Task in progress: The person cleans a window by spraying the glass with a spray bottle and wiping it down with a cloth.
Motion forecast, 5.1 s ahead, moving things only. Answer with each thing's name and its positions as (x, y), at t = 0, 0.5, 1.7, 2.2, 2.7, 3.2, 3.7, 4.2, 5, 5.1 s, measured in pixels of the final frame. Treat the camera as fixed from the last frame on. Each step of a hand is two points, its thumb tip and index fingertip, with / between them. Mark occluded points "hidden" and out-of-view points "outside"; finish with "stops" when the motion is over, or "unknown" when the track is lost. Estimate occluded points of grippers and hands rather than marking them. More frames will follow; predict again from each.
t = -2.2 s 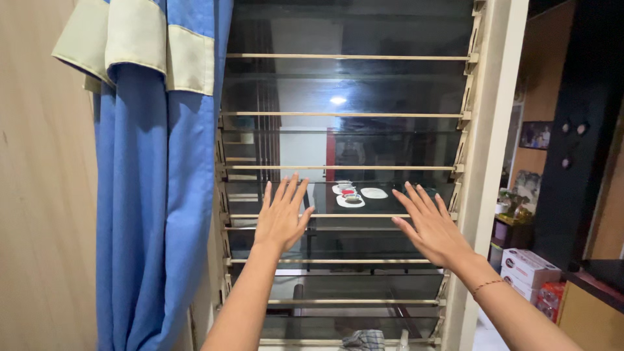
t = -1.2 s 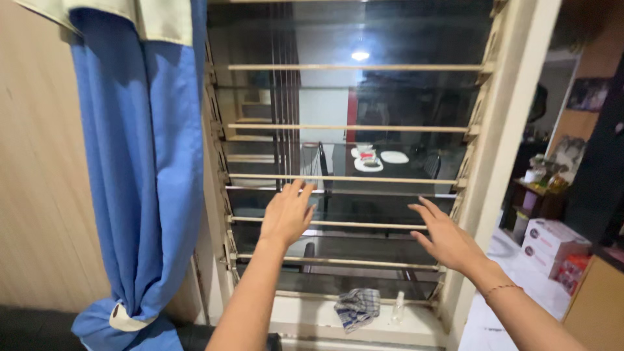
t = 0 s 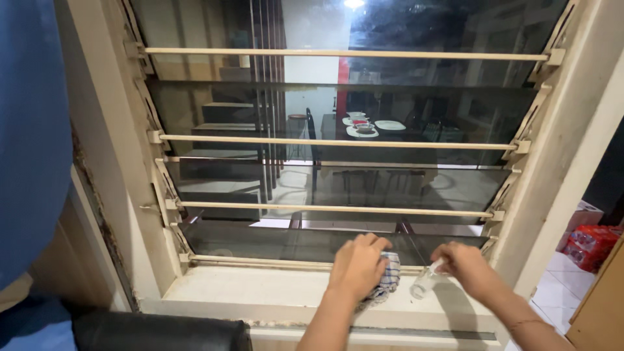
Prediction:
blue and white checkered cloth: (384, 276) (369, 272) (369, 272) (369, 272) (375, 271) (414, 254) (505, 146) outside outside outside
small clear spray bottle: (425, 281) (423, 264) (451, 281) (427, 262) (440, 281) (466, 280) (580, 206) outside hidden hidden
small clear bottle cap: (438, 264) (441, 256) (477, 303) hidden hidden hidden hidden hidden hidden hidden
left hand: (388, 260)/(388, 248) (422, 278)/(419, 259) (455, 293)/(445, 279) (437, 280)/(416, 239) (361, 278)/(370, 255) (388, 247)/(391, 221) (430, 126)/(438, 96) outside unknown
right hand: (435, 269)/(433, 257) (439, 259)/(434, 257) (473, 312)/(473, 299) (441, 259)/(435, 259) (447, 260)/(430, 255) (459, 263)/(445, 239) (532, 171)/(513, 150) outside outside outside

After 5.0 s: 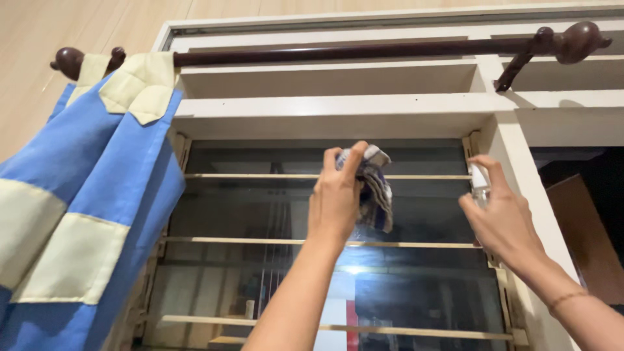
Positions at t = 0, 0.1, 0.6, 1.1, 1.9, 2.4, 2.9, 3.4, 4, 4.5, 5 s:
blue and white checkered cloth: (372, 187) (369, 176) (362, 170) (348, 169) (224, 155) (230, 165) (316, 195) (357, 216) (374, 218) (403, 166) (393, 153)
small clear spray bottle: (481, 191) (478, 177) (468, 174) (453, 165) (314, 154) (335, 153) (372, 175) (360, 169) (361, 159) (354, 151) (341, 141)
left hand: (353, 181)/(364, 144) (351, 171)/(362, 133) (344, 167)/(361, 132) (331, 168)/(348, 133) (201, 147)/(225, 116) (208, 159)/(228, 127) (294, 185)/(313, 158) (360, 184)/(349, 170) (371, 163)/(364, 162) (365, 162)/(349, 146) (349, 150)/(335, 145)
right hand: (464, 197)/(474, 163) (467, 187)/(473, 150) (454, 181)/(462, 149) (440, 172)/(449, 139) (305, 158)/(311, 127) (327, 161)/(334, 132) (368, 163)/(390, 133) (370, 165)/(392, 143) (363, 217)/(375, 164) (413, 185)/(422, 159) (418, 170)/(400, 152)

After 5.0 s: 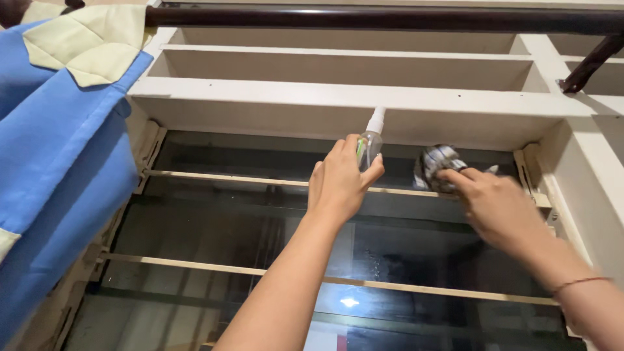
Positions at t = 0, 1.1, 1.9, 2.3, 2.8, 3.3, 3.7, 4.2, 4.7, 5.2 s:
blue and white checkered cloth: (444, 170) (453, 162) (462, 166) (474, 177) (466, 198) (500, 208) (472, 159) (396, 144) (354, 144) (333, 140)
small clear spray bottle: (370, 144) (364, 150) (357, 152) (358, 160) (374, 167) (374, 168) (340, 157) (296, 120) (280, 113) (237, 101)
left hand: (381, 158)/(360, 150) (373, 163)/(354, 150) (368, 170)/(351, 148) (370, 180)/(351, 156) (386, 186)/(364, 164) (386, 191)/(362, 165) (350, 178)/(330, 152) (303, 138)/(288, 114) (282, 127)/(272, 114) (236, 120)/(219, 105)
right hand: (473, 198)/(447, 171) (478, 185)/(465, 153) (493, 193)/(469, 165) (511, 203)/(489, 181) (506, 228)/(486, 208) (562, 225)/(523, 216) (495, 178)/(485, 154) (426, 166)/(409, 138) (391, 162)/(364, 145) (366, 154)/(337, 146)

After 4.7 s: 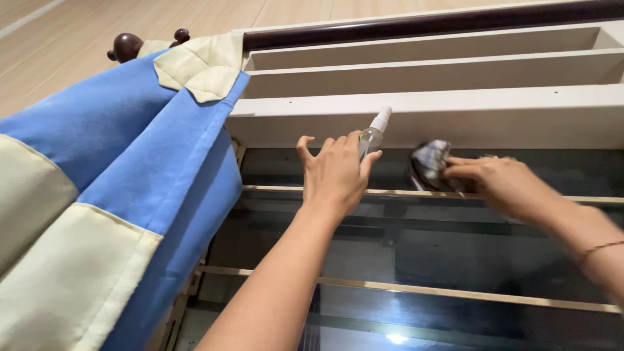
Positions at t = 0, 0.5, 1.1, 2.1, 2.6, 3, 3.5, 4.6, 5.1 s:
blue and white checkered cloth: (436, 167) (411, 163) (358, 163) (315, 155) (267, 160) (268, 159) (273, 165) (244, 192) (285, 195)
small clear spray bottle: (371, 138) (331, 129) (264, 129) (209, 127) (221, 132) (226, 134) (224, 137) (222, 150) (227, 157)
blue and cream curtain: (107, 200) (107, 200) (101, 192) (89, 177) (110, 177) (103, 175) (89, 171) (74, 178) (61, 192)
left hand: (376, 152)/(361, 140) (331, 147)/(312, 133) (263, 145)/(252, 127) (206, 141)/(200, 116) (216, 147)/(210, 121) (221, 150)/(215, 122) (220, 151)/(213, 125) (218, 164)/(212, 137) (219, 174)/(216, 150)
right hand: (481, 184)/(448, 168) (451, 177)/(416, 169) (397, 182)/(364, 163) (343, 178)/(312, 157) (294, 176)/(268, 156) (296, 173)/(271, 161) (301, 184)/(273, 169) (271, 203)/(252, 185) (321, 209)/(290, 199)

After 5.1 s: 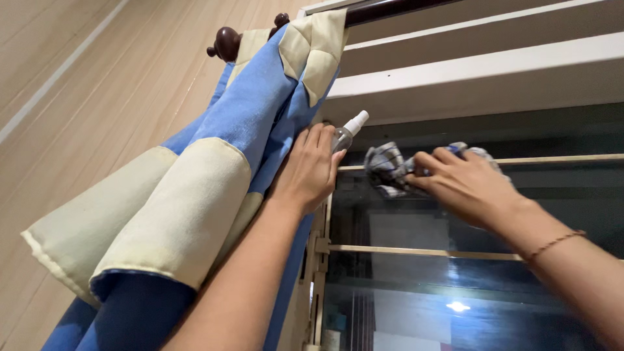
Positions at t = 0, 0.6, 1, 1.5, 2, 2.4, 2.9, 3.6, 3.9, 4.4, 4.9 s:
blue and white checkered cloth: (397, 170) (413, 168) (390, 171) (505, 167) (521, 174) (570, 176) outside outside outside outside outside
small clear spray bottle: (343, 137) (368, 141) (349, 153) (389, 152) (451, 144) (504, 138) (617, 140) outside outside (607, 111) outside
blue and cream curtain: (205, 180) (206, 181) (204, 186) (220, 196) (246, 186) stops
left hand: (338, 153)/(332, 131) (365, 159)/(354, 134) (345, 169)/(336, 144) (385, 171)/(373, 143) (448, 164)/(432, 138) (501, 158)/(482, 129) (618, 158)/(583, 136) outside/(613, 125) outside/(604, 111) (605, 131)/(582, 109) outside/(610, 102)
right hand: (441, 180)/(401, 173) (447, 189)/(423, 174) (424, 193)/(396, 176) (573, 179)/(525, 169) (580, 190)/(535, 180) outside/(582, 177) outside outside outside outside outside

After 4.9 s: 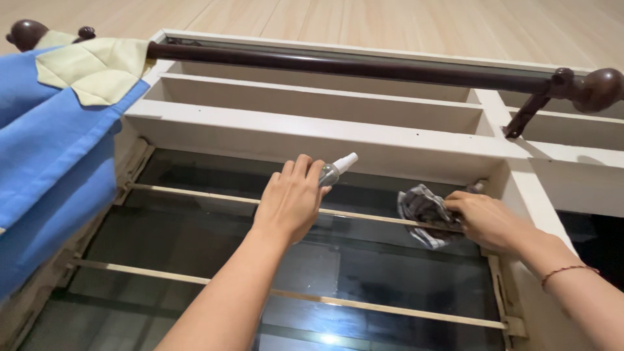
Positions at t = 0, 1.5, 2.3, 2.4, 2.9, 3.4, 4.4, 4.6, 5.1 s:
blue and white checkered cloth: (430, 214) (340, 189) (296, 187) (309, 192) (306, 187) (271, 175) (218, 174) (227, 174) (216, 171)
small clear spray bottle: (331, 174) (278, 150) (234, 150) (231, 149) (228, 142) (201, 129) (162, 118) (147, 122) (137, 124)
blue and cream curtain: (54, 156) (54, 156) (54, 156) (54, 156) (54, 156) (54, 156) outside outside outside
left hand: (326, 187)/(320, 168) (274, 166)/(267, 143) (229, 163)/(224, 142) (227, 162)/(222, 139) (224, 153)/(220, 132) (194, 142)/(192, 120) (152, 133)/(150, 108) (139, 136)/(139, 110) (126, 139)/(127, 111)
right hand: (468, 225)/(445, 207) (363, 197)/(349, 172) (314, 193)/(303, 175) (329, 200)/(322, 190) (332, 180)/(317, 172) (294, 180)/(279, 164) (229, 178)/(229, 170) (251, 178)/(236, 162) (239, 174)/(220, 157)

